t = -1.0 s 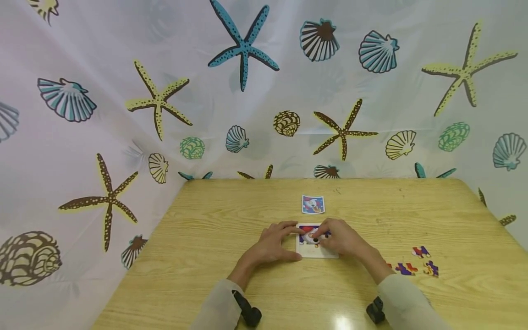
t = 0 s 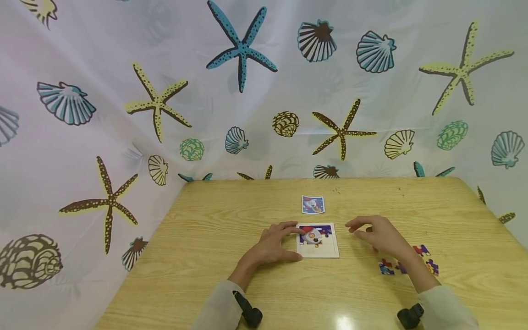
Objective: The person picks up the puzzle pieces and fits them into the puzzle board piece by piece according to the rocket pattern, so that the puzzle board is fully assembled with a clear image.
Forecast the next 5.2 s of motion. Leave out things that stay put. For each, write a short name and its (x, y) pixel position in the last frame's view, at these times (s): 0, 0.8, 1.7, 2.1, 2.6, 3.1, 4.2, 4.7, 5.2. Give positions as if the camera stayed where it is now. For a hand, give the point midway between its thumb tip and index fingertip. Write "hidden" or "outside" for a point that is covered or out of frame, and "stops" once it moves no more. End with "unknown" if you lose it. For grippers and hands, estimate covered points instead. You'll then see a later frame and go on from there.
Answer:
red and purple puzzle piece: (422, 250) (422, 250) (422, 250) (421, 249) (418, 247) (408, 242) (362, 233) (347, 233) (333, 236)
right hand: (328, 223) (358, 230) (392, 239) (391, 242) (388, 239) (380, 233) (340, 227) (326, 228) (314, 230)

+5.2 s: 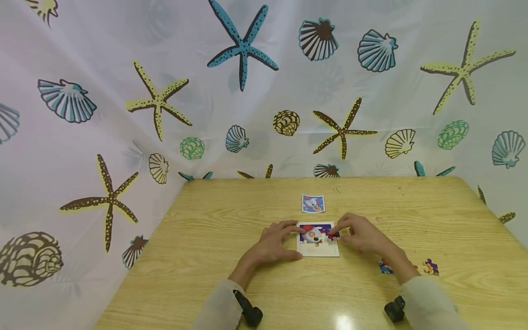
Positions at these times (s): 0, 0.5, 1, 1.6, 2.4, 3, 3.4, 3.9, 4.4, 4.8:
light blue and red puzzle piece: (384, 268) (384, 268) (384, 268) (384, 268) (384, 268) (384, 268) (387, 267) (386, 266) (376, 255) (361, 245)
right hand: (315, 229) (308, 230) (309, 233) (309, 235) (331, 235) (350, 245) (356, 254) (357, 256) (349, 246) (338, 237)

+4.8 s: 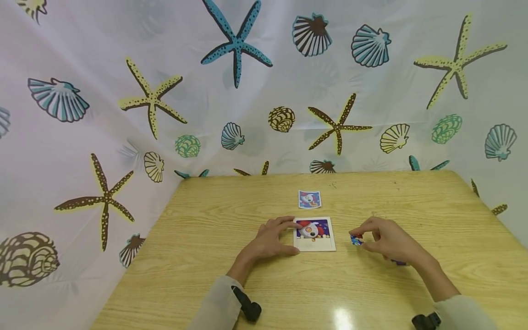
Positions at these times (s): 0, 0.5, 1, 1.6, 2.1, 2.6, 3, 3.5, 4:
light blue and red puzzle piece: (356, 239) (339, 234) (322, 236) (308, 241) (303, 242) stops
right hand: (334, 232) (318, 227) (303, 230) (290, 235) (286, 238) (286, 237) (288, 235) (305, 237) (325, 238)

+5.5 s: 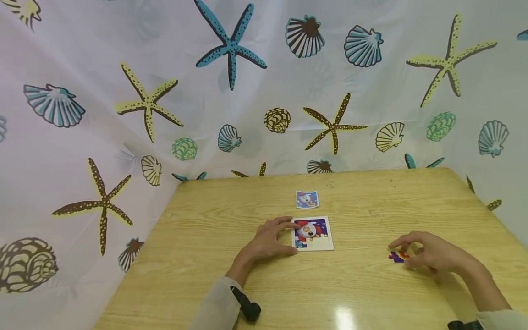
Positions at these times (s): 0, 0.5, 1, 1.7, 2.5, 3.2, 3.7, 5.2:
purple, red and orange puzzle piece: (398, 257) (396, 256) (378, 248) (344, 235) (314, 240) (312, 243) stops
right hand: (369, 245) (365, 247) (351, 239) (321, 228) (296, 233) (293, 235) (293, 237) (330, 234)

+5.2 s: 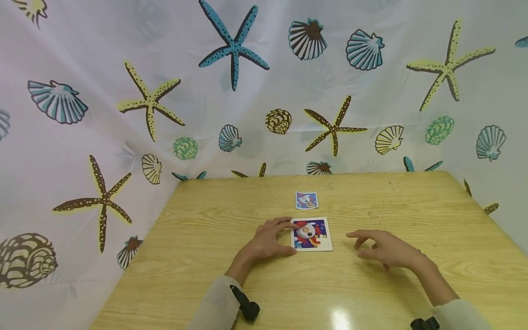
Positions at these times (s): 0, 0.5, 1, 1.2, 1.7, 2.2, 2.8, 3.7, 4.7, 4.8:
purple and yellow puzzle piece: (420, 256) (420, 256) (420, 256) (420, 256) (420, 256) (417, 256) (409, 254) (353, 240) (323, 242) (323, 242)
right hand: (329, 235) (349, 237) (365, 241) (372, 243) (386, 246) (384, 247) (378, 246) (329, 234) (306, 236) (306, 237)

